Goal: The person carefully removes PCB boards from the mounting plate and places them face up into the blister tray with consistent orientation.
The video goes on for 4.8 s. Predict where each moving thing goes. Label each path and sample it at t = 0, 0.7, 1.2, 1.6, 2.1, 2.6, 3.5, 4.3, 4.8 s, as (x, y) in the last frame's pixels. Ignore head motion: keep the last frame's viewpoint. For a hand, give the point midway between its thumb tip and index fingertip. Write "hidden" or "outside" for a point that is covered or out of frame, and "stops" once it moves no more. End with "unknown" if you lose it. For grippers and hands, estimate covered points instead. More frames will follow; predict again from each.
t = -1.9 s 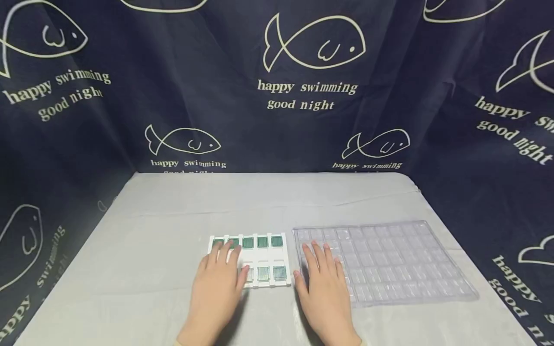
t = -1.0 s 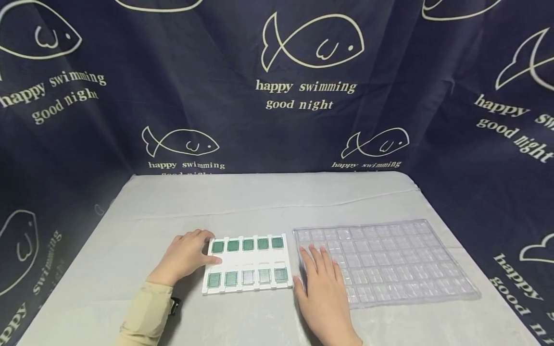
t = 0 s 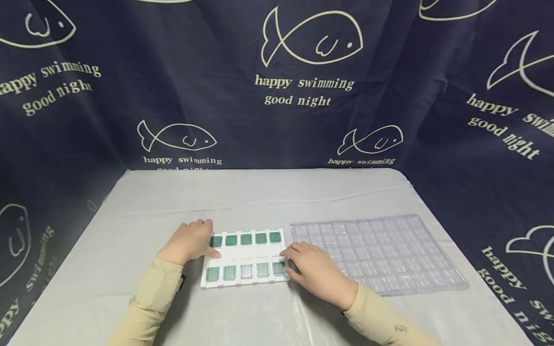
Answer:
small green square PCB: (279, 268) (279, 267) (279, 266) (279, 266) (280, 259) (297, 231) stops
right hand: (288, 264) (283, 269) (283, 270) (282, 269) (284, 262) (301, 233) (306, 230) stops

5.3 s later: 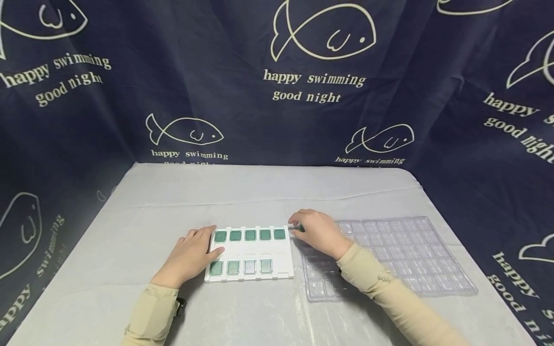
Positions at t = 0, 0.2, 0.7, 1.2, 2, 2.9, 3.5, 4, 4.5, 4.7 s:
small green square PCB: (280, 234) (280, 234) (279, 233) (280, 233) (279, 233) (285, 228) (297, 230) (312, 227) (318, 227) (319, 228)
right hand: (295, 229) (287, 232) (281, 237) (282, 237) (283, 237) (288, 230) (301, 233) (317, 230) (323, 229) (323, 229)

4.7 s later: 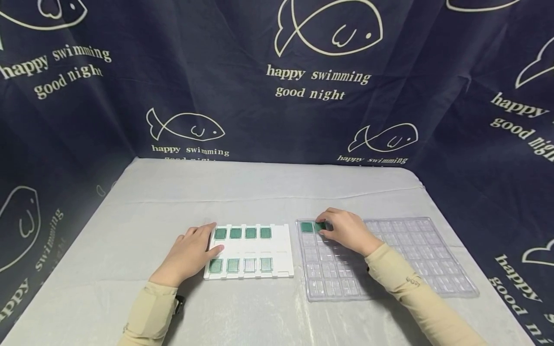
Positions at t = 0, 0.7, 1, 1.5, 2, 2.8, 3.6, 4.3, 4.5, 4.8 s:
right hand: (324, 228) (325, 229) (325, 229) (320, 227) (303, 225) (278, 230) (266, 234) stops

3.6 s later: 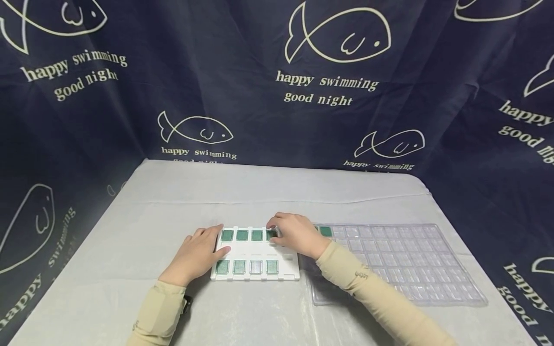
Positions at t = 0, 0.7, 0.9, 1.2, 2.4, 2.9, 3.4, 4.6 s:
small green square PCB: (272, 235) (272, 234) (272, 234) (272, 234) (273, 233) (279, 232) (290, 233) (312, 239)
right hand: (273, 237) (274, 238) (274, 238) (274, 239) (275, 236) (281, 236) (291, 239) (314, 242)

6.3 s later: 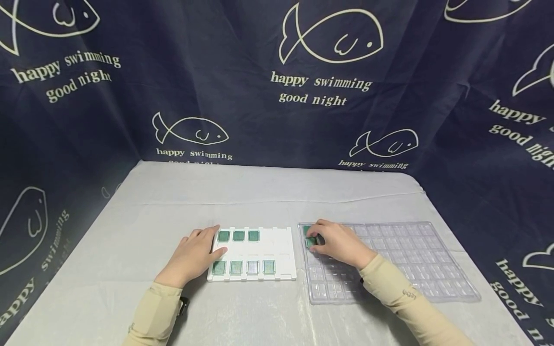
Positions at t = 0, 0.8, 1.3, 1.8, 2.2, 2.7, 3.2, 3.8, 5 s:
right hand: (314, 245) (315, 246) (315, 246) (315, 247) (315, 246) (311, 248) (307, 249) (296, 258) (272, 269)

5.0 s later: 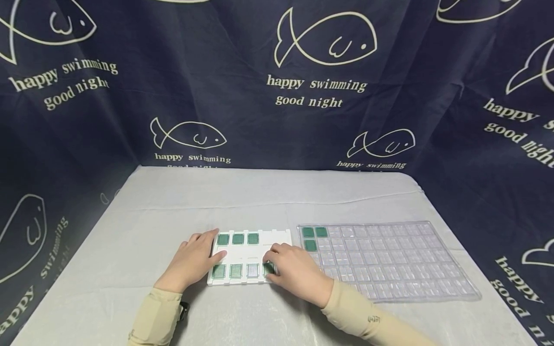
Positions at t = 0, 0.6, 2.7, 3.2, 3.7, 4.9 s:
small green square PCB: (268, 269) (269, 269) (275, 264) (281, 261) (287, 259) (310, 250)
right hand: (271, 272) (272, 271) (279, 268) (283, 266) (289, 264) (312, 252)

